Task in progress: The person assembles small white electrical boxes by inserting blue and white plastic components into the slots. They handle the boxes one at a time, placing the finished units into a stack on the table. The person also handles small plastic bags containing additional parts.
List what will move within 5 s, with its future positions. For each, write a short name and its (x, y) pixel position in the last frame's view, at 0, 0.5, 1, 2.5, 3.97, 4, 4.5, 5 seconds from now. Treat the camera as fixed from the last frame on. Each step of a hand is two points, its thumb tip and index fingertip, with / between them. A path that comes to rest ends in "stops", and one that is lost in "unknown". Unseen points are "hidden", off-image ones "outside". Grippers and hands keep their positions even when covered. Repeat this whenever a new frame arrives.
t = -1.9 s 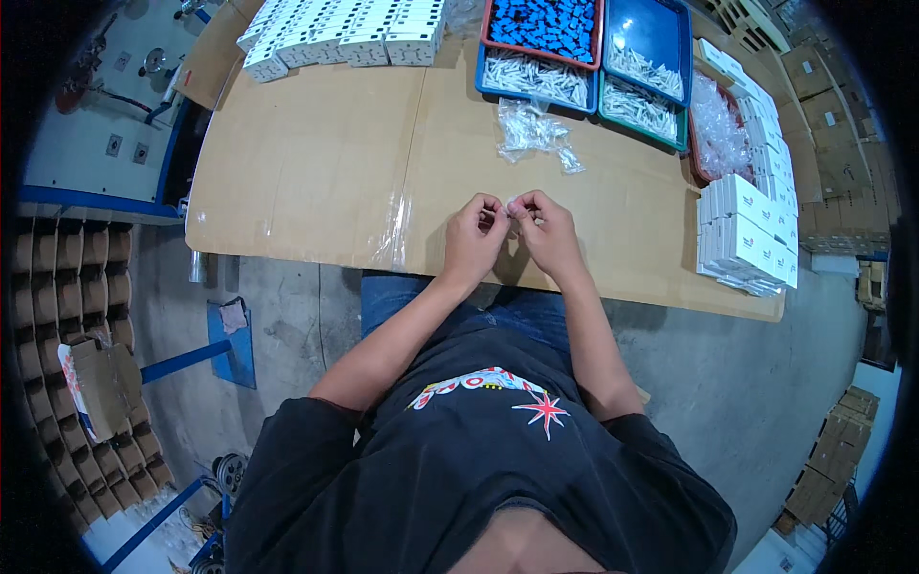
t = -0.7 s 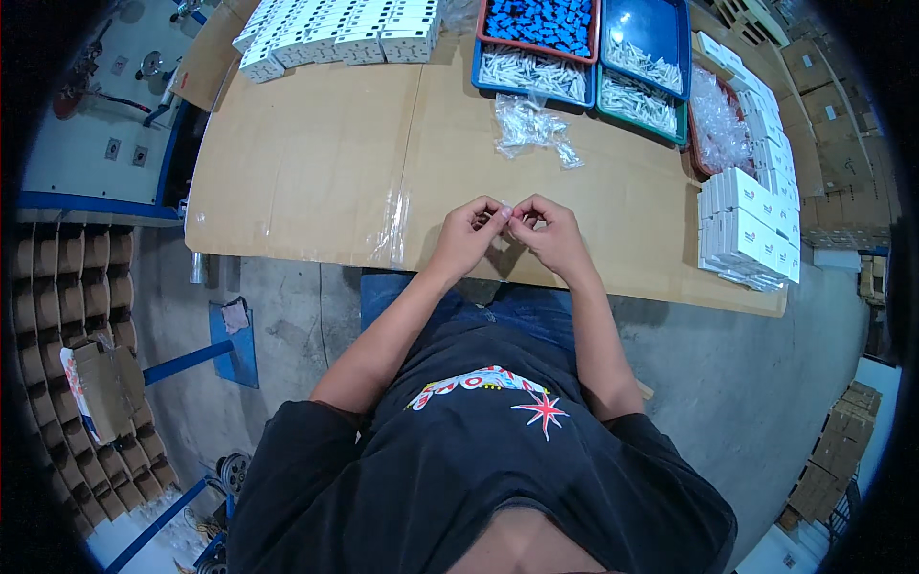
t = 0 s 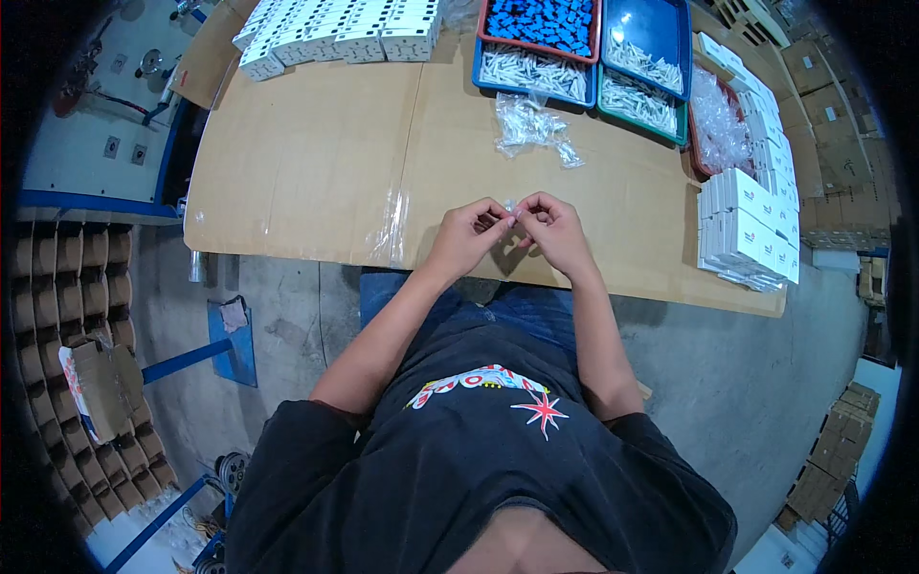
small clear plastic parts bag: (510, 210) (508, 208) (507, 204) (512, 212) (524, 205) (526, 206) (577, 188) (657, 91)
left hand: (509, 222)/(508, 219) (506, 214)/(504, 219) (502, 209)/(498, 207) (510, 221)/(500, 202) (523, 211)/(523, 196) (524, 212)/(525, 196) (531, 247)/(535, 234) (494, 302)/(493, 302)
right hand: (517, 212)/(516, 213) (512, 209)/(522, 209) (513, 207)/(515, 208) (528, 216)/(522, 203) (541, 210)/(527, 199) (543, 212)/(528, 201) (594, 198)/(584, 189) (673, 93)/(674, 93)

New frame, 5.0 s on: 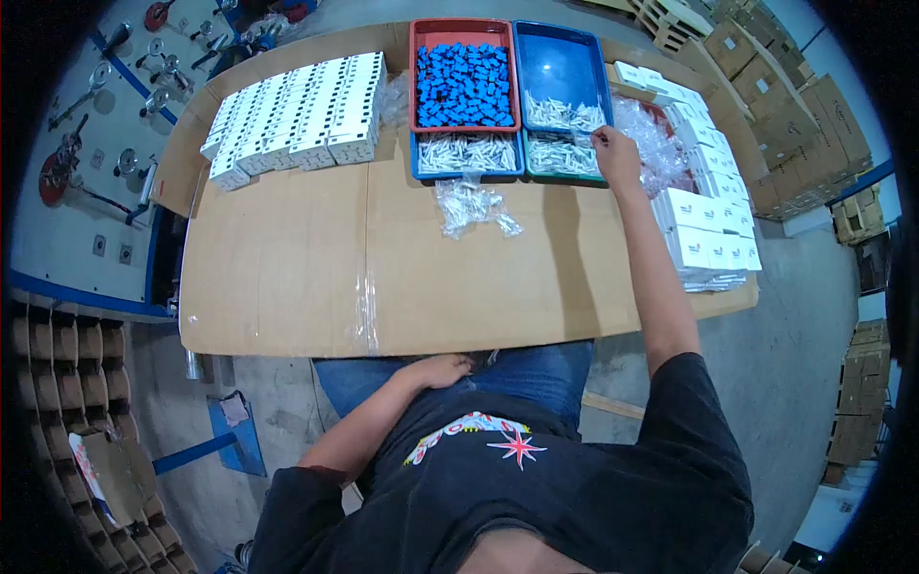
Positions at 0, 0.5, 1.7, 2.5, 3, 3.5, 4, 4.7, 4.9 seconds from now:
small clear plastic parts bag: (583, 139) (567, 139) (669, 145) hidden hidden hidden hidden hidden hidden
small clear plastic parts bag: (510, 225) (510, 225) (510, 225) (510, 225) (516, 238) (488, 304) (480, 279) (470, 284) (468, 288)
left hand: (471, 370)/(472, 369) (475, 413)/(474, 408) (484, 412)/(481, 408) (477, 406)/(468, 398) (499, 366)/(491, 369) (484, 314)/(480, 300) (476, 289)/(475, 286) (468, 289)/(472, 289) (466, 292)/(470, 293)
right hand: (598, 137)/(599, 135) (576, 137)/(572, 135) (670, 145)/(668, 140) (546, 206)/(546, 201) (519, 243)/(522, 241) (490, 296)/(493, 295) (489, 286)/(491, 281) (478, 297)/(475, 286) (479, 298)/(474, 290)

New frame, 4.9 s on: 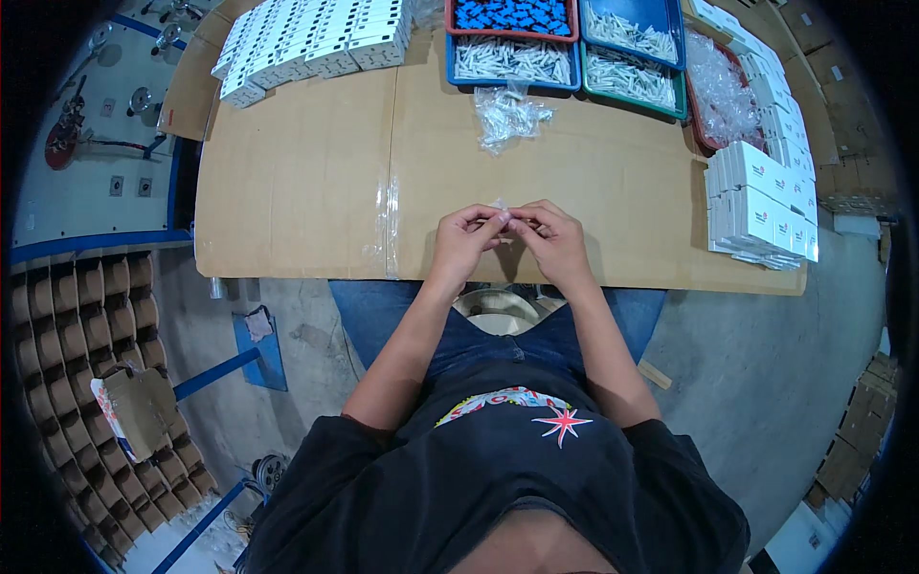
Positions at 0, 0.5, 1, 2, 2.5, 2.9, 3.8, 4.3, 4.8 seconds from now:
small clear plastic parts bag: (503, 211) (511, 214) (508, 211) (520, 223) (520, 227) (517, 224) (510, 202) (587, 157) (647, 74)
left hand: (501, 214)/(506, 215) (512, 220)/(508, 224) (507, 220)/(498, 218) (510, 223)/(512, 215) (509, 225)/(512, 220) (505, 219)/(506, 214) (500, 193)/(510, 191) (527, 185)/(526, 174) (536, 213)/(531, 203)
right hand: (516, 223)/(510, 213) (523, 219)/(519, 219) (527, 214)/(520, 212) (534, 222)/(525, 219) (531, 223)/(520, 213) (534, 210)/(532, 207) (531, 216)/(530, 202) (603, 165)/(597, 158) (649, 68)/(651, 68)

